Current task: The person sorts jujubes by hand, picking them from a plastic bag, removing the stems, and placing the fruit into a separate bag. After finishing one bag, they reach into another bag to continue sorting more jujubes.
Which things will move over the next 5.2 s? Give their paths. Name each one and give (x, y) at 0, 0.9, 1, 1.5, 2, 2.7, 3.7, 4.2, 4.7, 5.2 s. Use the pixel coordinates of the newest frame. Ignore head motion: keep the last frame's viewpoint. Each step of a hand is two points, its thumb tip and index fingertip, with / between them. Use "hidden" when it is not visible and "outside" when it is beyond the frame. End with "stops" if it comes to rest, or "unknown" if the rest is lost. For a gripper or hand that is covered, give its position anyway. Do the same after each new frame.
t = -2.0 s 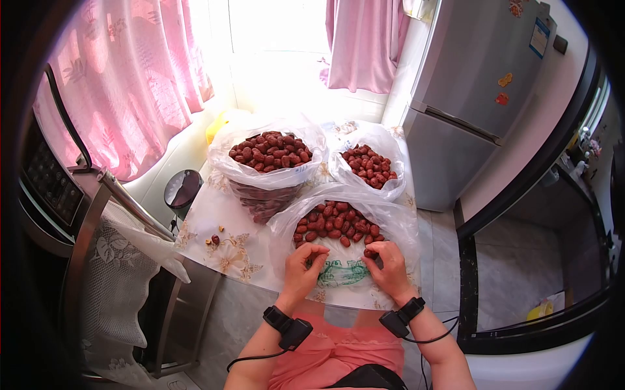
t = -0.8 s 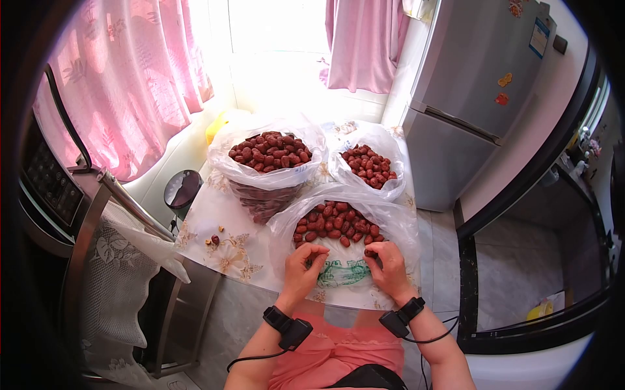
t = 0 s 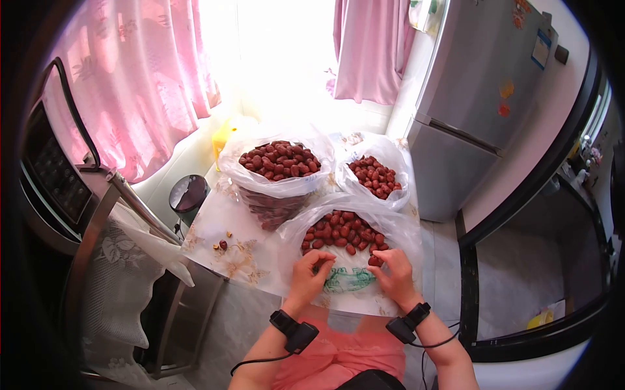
red jujube: (375, 261) (375, 263) (374, 264) (377, 265) (378, 267) (379, 264) (380, 266) (354, 260) stops
left hand: (330, 262)/(331, 259) (331, 263)/(332, 258) (330, 262)/(332, 258) (333, 262)/(333, 258) (333, 262)/(333, 259) (360, 260)/(369, 245) (375, 274)/(383, 263) (348, 262)/(354, 248) (349, 268)/(357, 253) (348, 266)/(351, 257)
right hand: (370, 264)/(376, 253) (379, 258)/(378, 247) (379, 258)/(379, 248) (383, 260)/(381, 250) (382, 262)/(379, 251) (384, 261)/(382, 247) (392, 259)/(388, 245) (374, 264)/(373, 245) (371, 265)/(372, 246) (371, 267)/(372, 255)

